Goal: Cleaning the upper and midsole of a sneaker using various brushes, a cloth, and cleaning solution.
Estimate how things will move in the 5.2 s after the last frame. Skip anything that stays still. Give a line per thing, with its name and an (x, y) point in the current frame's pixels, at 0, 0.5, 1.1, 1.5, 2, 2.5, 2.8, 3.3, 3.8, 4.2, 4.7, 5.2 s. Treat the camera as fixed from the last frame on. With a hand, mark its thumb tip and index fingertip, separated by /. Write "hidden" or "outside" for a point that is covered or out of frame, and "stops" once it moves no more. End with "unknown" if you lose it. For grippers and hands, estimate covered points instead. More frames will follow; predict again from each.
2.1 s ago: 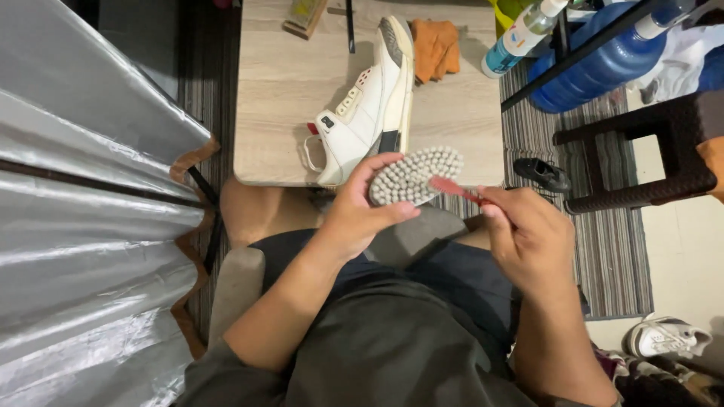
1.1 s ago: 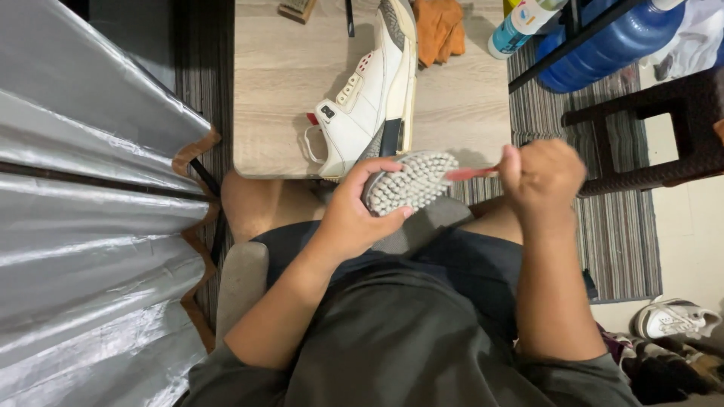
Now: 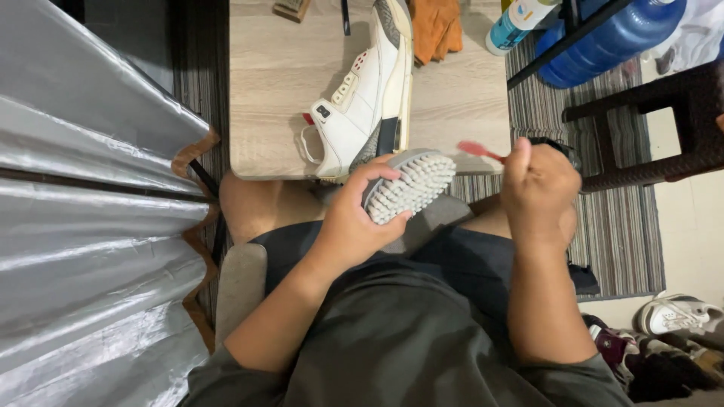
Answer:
gray oval scrub brush with white bristles: (409, 187) (409, 181) (411, 181) (409, 184) (401, 184) (396, 177) (399, 175) (402, 184) (397, 180) (397, 179) (402, 184) (399, 186)
red toothbrush: (502, 161) (453, 198) (449, 208) (497, 167) (483, 182) (491, 185) (458, 199) (467, 183) (429, 213) (441, 193) (467, 175) (470, 196)
left hand: (407, 213)/(394, 176) (407, 205)/(401, 176) (401, 201)/(399, 158) (400, 204)/(393, 156) (390, 207)/(379, 155) (392, 203)/(374, 145) (400, 204)/(378, 151) (412, 210)/(387, 160) (405, 203)/(383, 157) (405, 202)/(384, 159) (406, 209)/(385, 167) (411, 213)/(384, 165)
right hand: (525, 144)/(519, 170) (469, 180)/(463, 205) (467, 191)/(461, 214) (514, 149)/(511, 177) (491, 159)/(496, 194) (498, 169)/(481, 209) (463, 191)/(461, 218) (473, 188)/(481, 189) (427, 219)/(434, 221) (443, 199)/(447, 210) (469, 180)/(477, 195) (483, 194)/(457, 226)

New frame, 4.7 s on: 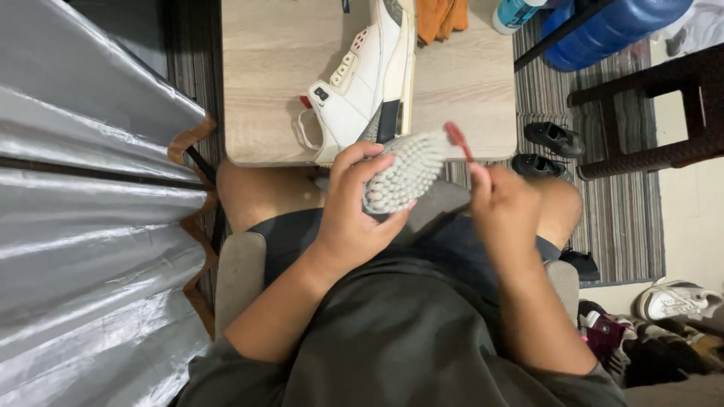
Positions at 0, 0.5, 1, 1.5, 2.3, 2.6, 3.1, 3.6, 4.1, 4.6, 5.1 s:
gray oval scrub brush with white bristles: (405, 172) (402, 174) (398, 178) (393, 168) (398, 172) (387, 164) (392, 163) (404, 176) stops
red toothbrush: (472, 163) (475, 184) (435, 199) (471, 175) (465, 172) (437, 188) (445, 193) (469, 165) (476, 161) (430, 214) (481, 156)
left hand: (409, 198)/(387, 155) (415, 202)/(386, 152) (410, 205)/(379, 161) (406, 193)/(369, 155) (410, 196)/(375, 153) (399, 186)/(364, 147) (403, 187)/(374, 150) (416, 202)/(389, 166) (414, 204)/(390, 173) (409, 197)/(386, 168) (413, 204)/(386, 174)
right hand: (474, 169)/(482, 184) (489, 182)/(461, 216) (444, 204)/(435, 202) (475, 178)/(472, 175) (485, 163)/(472, 175) (447, 184)/(443, 192) (455, 188)/(451, 201) (483, 162)/(473, 183) (484, 162)/(488, 181) (436, 216)/(440, 230) (489, 155)/(490, 182)

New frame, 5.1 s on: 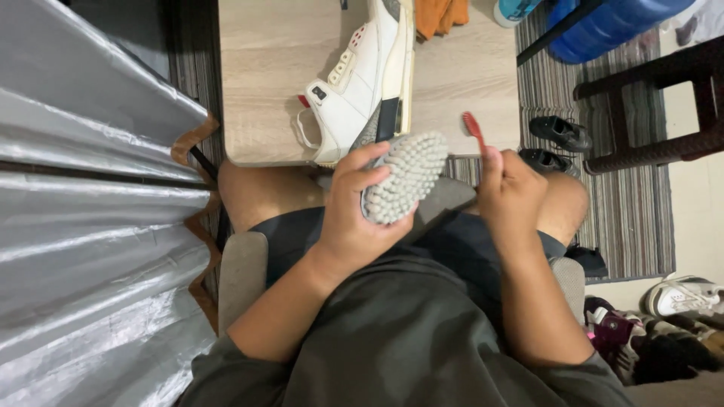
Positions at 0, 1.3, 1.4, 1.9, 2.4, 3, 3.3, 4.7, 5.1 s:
gray oval scrub brush with white bristles: (404, 177) (400, 173) (401, 174) (405, 180) (400, 170) (409, 179) (409, 179) (417, 186) (417, 188)
red toothbrush: (484, 153) (436, 194) (437, 195) (460, 162) (420, 213) (449, 191) (476, 184) (497, 157) (473, 171)
left hand: (414, 203)/(386, 172) (412, 195)/(379, 169) (414, 197)/(379, 172) (417, 206)/(385, 180) (413, 193)/(381, 165) (419, 207)/(388, 170) (421, 207)/(388, 172) (423, 213)/(403, 182) (423, 215)/(399, 188)
right hand: (492, 151)/(493, 179) (447, 199)/(451, 216) (448, 202)/(447, 217) (465, 169)/(473, 185) (427, 218)/(430, 231) (445, 192)/(448, 197) (479, 190)/(468, 189) (512, 132)/(520, 161) (484, 140)/(493, 172)

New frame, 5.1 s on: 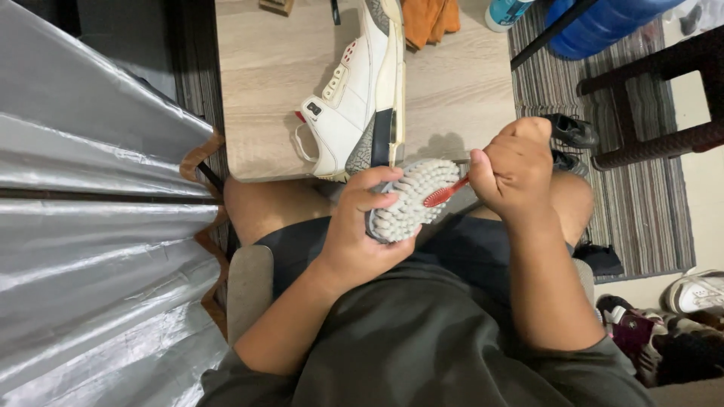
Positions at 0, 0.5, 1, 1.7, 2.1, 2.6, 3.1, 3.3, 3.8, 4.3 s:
gray oval scrub brush with white bristles: (412, 200) (406, 198) (356, 172) (265, 106) stops
red toothbrush: (466, 181) (486, 186) (500, 135) (459, 153) (462, 141) (451, 103) (442, 89) (449, 102) stops
white sneaker with gray patterned trim: (362, 90) (362, 90) (362, 90) (362, 90) (362, 90) (357, 92) (369, 103) stops
spray bottle with blue and white label: (509, 9) (509, 9) (509, 9) (509, 9) (509, 9) (509, 9) (509, 9) (509, 9) outside (371, 189)
left hand: (418, 227)/(392, 202) (411, 224)/(383, 195) (381, 207)/(320, 167) (286, 122)/(242, 116) (281, 119)/(225, 109) (301, 129)/(312, 123) (338, 141)/(350, 132) (342, 145)/(344, 133) (330, 146)/(329, 109) (325, 138)/(337, 114)
right hand: (477, 149)/(489, 179) (503, 150)/(507, 184) (505, 118)/(495, 160) (463, 152)/(449, 166) (464, 154)/(459, 142) (454, 119)/(455, 90) (446, 106)/(451, 85) (471, 79)/(487, 54) outside (434, 169)/(424, 125)

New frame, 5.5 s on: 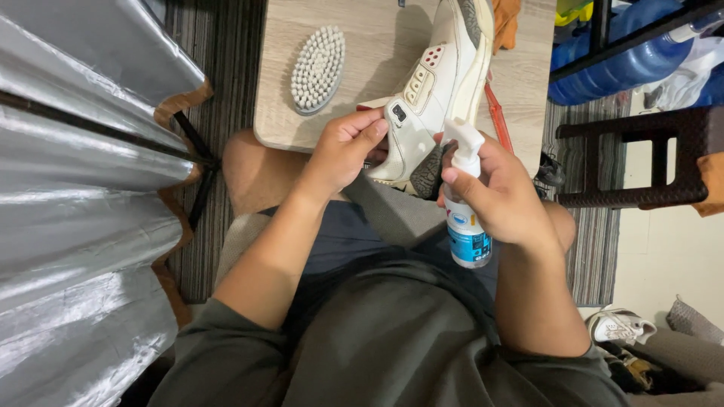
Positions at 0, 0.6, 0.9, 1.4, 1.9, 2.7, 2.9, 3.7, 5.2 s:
red toothbrush: (497, 115) (497, 115) (497, 115) (497, 115) (500, 118) (459, 153) (442, 166) (441, 152) (441, 146)
spray bottle with blue and white label: (465, 203) (512, 173) (597, 43) (578, 38) stops
right hand: (443, 171)/(443, 166) (507, 132)/(507, 98) (646, 3)/outside (601, 15)/(611, 1) (490, 134)/(516, 114) (462, 173)/(457, 147) (452, 187)/(443, 158) (457, 186)/(445, 155) (452, 171)/(440, 145)

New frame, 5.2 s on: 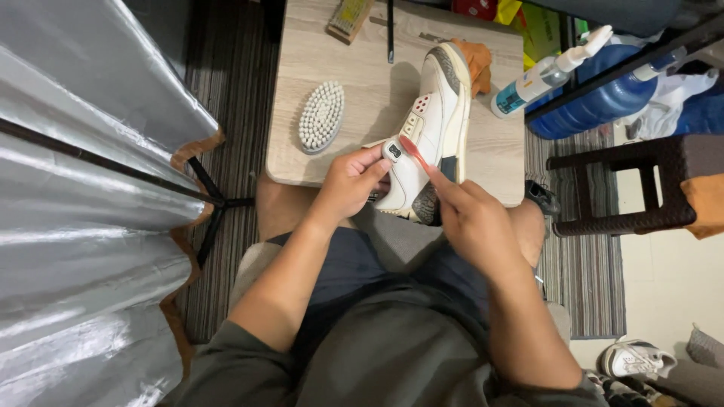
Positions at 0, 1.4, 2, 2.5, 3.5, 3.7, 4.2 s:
red toothbrush: (430, 173) (439, 169) (436, 167) (446, 171) (436, 179) (434, 173) (434, 191)
right hand: (443, 195)/(431, 173) (452, 204)/(442, 188) (447, 193)/(433, 174) (460, 201)/(447, 183) (454, 211)/(441, 189) (450, 205)/(437, 182) (454, 224)/(437, 196)

